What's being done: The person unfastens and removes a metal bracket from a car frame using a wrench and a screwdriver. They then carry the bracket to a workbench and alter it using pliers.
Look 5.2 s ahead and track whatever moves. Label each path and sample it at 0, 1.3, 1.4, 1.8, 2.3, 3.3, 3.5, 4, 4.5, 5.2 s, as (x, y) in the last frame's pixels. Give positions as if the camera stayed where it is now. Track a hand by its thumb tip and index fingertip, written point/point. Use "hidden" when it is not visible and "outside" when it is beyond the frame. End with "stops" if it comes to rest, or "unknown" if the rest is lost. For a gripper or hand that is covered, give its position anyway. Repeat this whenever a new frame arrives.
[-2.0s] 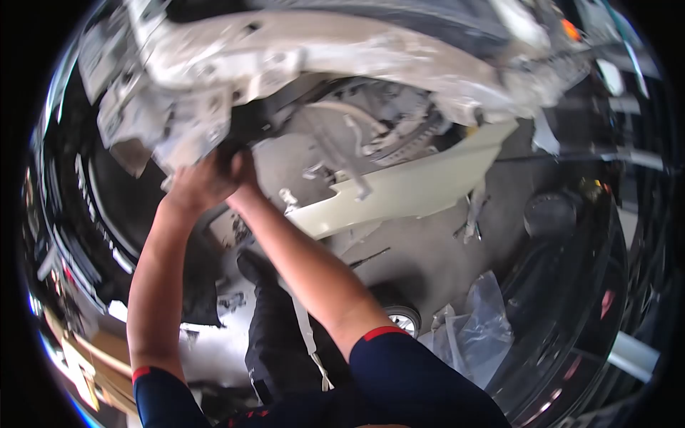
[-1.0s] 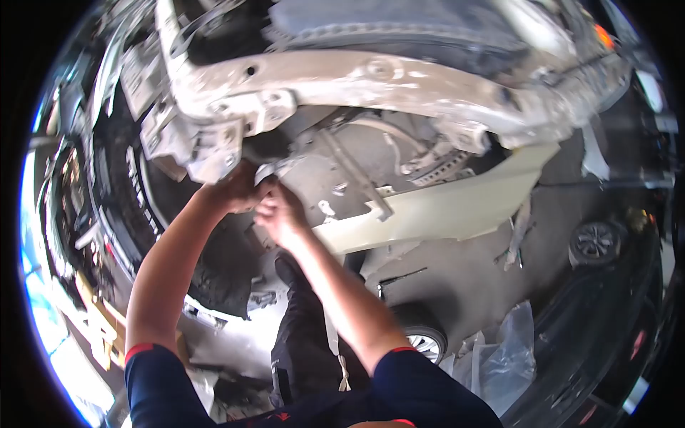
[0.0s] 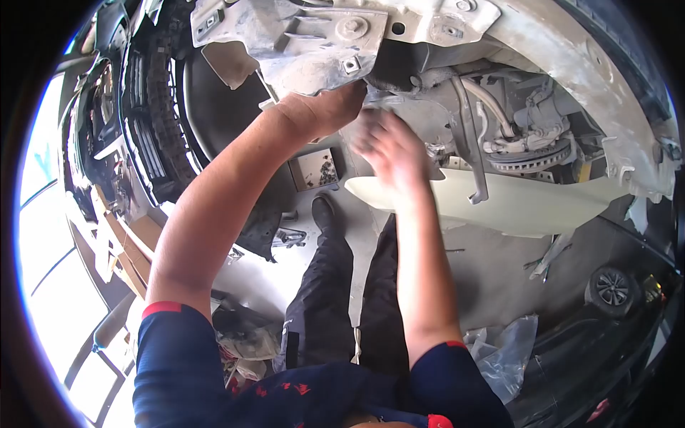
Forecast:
silver combination wrench: hidden (375, 104) (406, 103) (349, 115) (366, 114) (405, 115) hidden hidden hidden hidden
left hand: (349, 96)/(353, 82) (363, 76)/(379, 52) (355, 83)/(371, 55) (353, 70)/(370, 43) (363, 70)/(366, 56) (355, 64)/(357, 44) (362, 82)/(359, 74) (364, 62)/(380, 39) (359, 78)/(365, 63) (352, 98)/(355, 87)
right hand: (393, 112)/(363, 112) (391, 111)/(363, 103) (431, 126)/(399, 115) (364, 116)/(344, 109) (369, 97)/(340, 97) (431, 130)/(405, 128) (361, 100)/(340, 92) (346, 84)/(329, 73) (388, 105)/(361, 93) (370, 101)/(344, 95)

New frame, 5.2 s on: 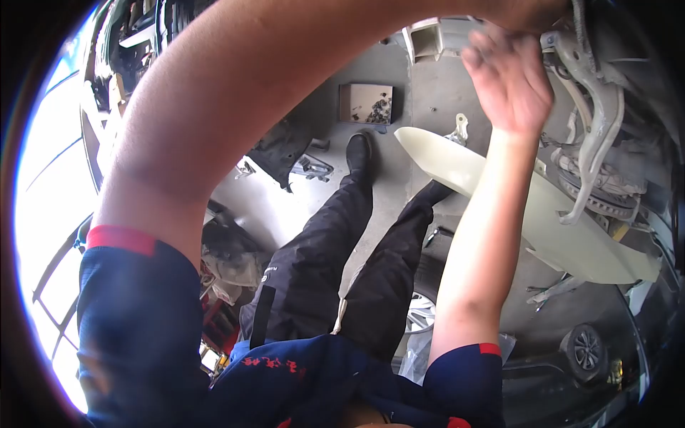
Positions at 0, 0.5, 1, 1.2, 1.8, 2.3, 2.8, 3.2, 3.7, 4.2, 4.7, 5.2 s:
silver combination wrench: hidden (483, 25) (549, 72) (573, 96) (568, 92) (562, 88) (570, 93) (578, 93) (497, 49) (482, 27) (570, 84) (570, 62)
left hand: (524, 27)/(524, 18) (526, 10)/(530, 8) (532, 16)/(530, 12) (527, 19)/(524, 15) (545, 30)/(528, 18) (546, 14)/(544, 5) (510, 5)/outside (505, 4)/outside (532, 18)/(530, 11) (539, 24)/(528, 16) (531, 12)/(534, 8) (517, 5)/(523, 7)
right hand: (542, 46)/(511, 16) (516, 26)/(497, 2) (560, 42)/(531, 18) (588, 84)/(578, 69) (577, 54)/(551, 22) (592, 89)/(574, 53) (587, 84)/(571, 59) (595, 108)/(580, 64) (557, 43)/(531, 20) (548, 38)/(524, 11) (586, 88)/(564, 48) (578, 86)/(553, 56)

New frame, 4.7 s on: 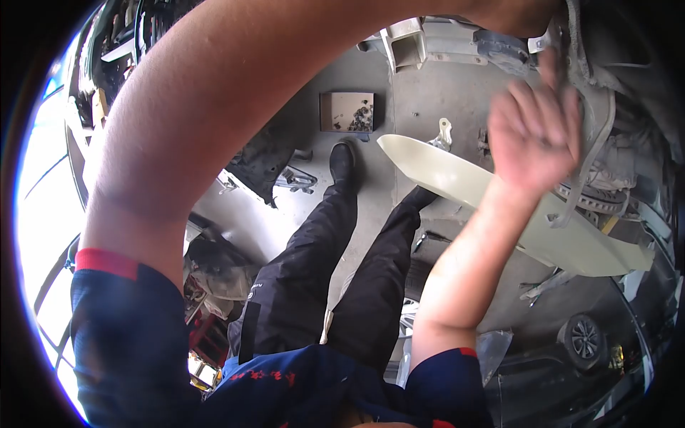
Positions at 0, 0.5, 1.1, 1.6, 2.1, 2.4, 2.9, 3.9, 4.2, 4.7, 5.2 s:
bent metal bracket: (596, 128) (596, 128) (596, 128) (575, 117) stops
silver combination wrench: (559, 91) (558, 66) (544, 77) (597, 228) (592, 190) stops
left hand: (516, 14)/(518, 9) (500, 7)/(506, 9) (547, 25)/(547, 12) unknown
right hand: (576, 94)/(552, 52) (567, 92)/(539, 60) (545, 90)/(522, 62) (576, 229)/(576, 221) (574, 183)/(578, 171) (572, 184)/(575, 168) (572, 187)/(580, 166) (570, 187)/(571, 171) stops

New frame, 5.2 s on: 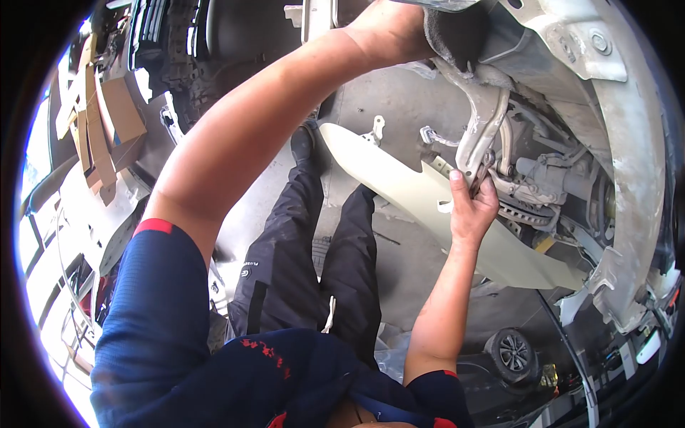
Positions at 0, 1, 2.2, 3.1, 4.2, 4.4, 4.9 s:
bent metal bracket: (485, 118) (487, 119) (479, 109) (481, 106) stops
silver combination wrench: (481, 175) (480, 174) (503, 143) (505, 128) stops
left hand: (449, 33)/(470, 14) (453, 38)/(466, 14) (455, 41)/(463, 20) (447, 49)/(459, 24) (447, 38)/(459, 19) (446, 41)/(459, 24) (452, 42)/(466, 21)
right hand: (457, 170)/(466, 157) (456, 169)/(463, 161) (486, 115)/(498, 109) (493, 117)/(487, 105) stops

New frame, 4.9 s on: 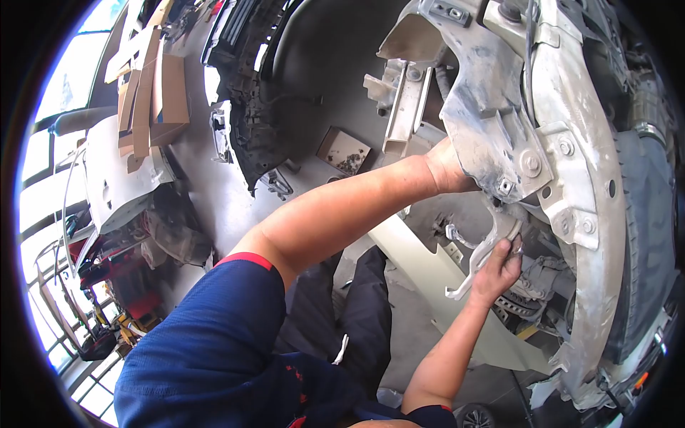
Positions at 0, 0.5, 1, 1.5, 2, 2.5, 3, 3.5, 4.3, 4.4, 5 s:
bent metal bracket: (503, 228) (501, 229) (499, 228) (499, 226) (499, 227) (501, 227) (501, 230) (506, 237) (482, 258) (477, 254) (470, 235)
silver combination wrench: (515, 248) (516, 250) (515, 250) (515, 250) (515, 250) (516, 250) (517, 246) (519, 244) (504, 264) (506, 266) (399, 267)
left hand: (497, 180)/(512, 167) (496, 178)/(510, 162) (492, 181)/(509, 163) (484, 182)/(503, 167) (488, 181)/(505, 166) (488, 179)/(507, 168) (494, 178)/(508, 166) (473, 175)/(484, 165) (459, 201)/(463, 208) (446, 192)/(453, 199) (388, 245)/(401, 249)
right hand: (508, 240)/(505, 226) (508, 241)/(507, 225) (507, 240)/(505, 227) (508, 239)/(505, 227) (507, 240)/(504, 227) (508, 239)/(504, 227) (508, 240)/(505, 226) (509, 247)/(502, 242) (494, 261)/(497, 252) (492, 260)/(495, 252) (406, 263)/(406, 248)

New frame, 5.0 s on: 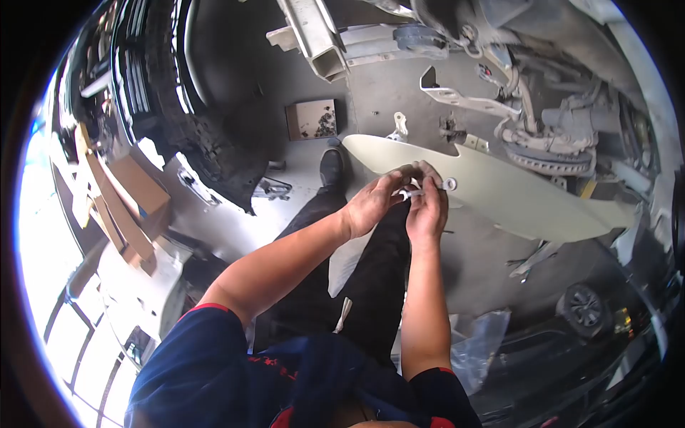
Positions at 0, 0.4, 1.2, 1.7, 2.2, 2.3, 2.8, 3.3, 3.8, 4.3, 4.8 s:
bent metal bracket: (476, 104) (476, 104) (476, 104) (476, 104) (476, 104) (476, 104) (476, 104) (510, 124) (550, 114) (543, 111) (552, 106)
silver combination wrench: (427, 189) (388, 219) hidden hidden hidden hidden hidden hidden hidden hidden hidden
blue-handled screwdriver: hidden hidden hidden hidden (416, 224) (413, 241) (436, 252) (530, 231) (588, 159) (575, 146) (594, 145)
left hand: (397, 171)/(417, 168) (349, 211)/(357, 219) (367, 223)/(369, 227) (378, 220)/(378, 224) (370, 233)/(369, 236) (372, 236)/(371, 240) (406, 60)/(440, 98) (490, 101)/(520, 124) (545, 155)/(540, 154) (478, 117)/(493, 71) (481, 97)/(486, 76)
right hand: (432, 180)/(422, 164) (384, 209)/(381, 210) (395, 176)/(401, 174) (429, 179)/(439, 178) (413, 223)/(419, 224) (407, 240)/(412, 238) (432, 258)/(440, 245) (523, 252)/(535, 231) (562, 173)/(578, 155) (558, 166)/(562, 149) (591, 163)/(600, 147)

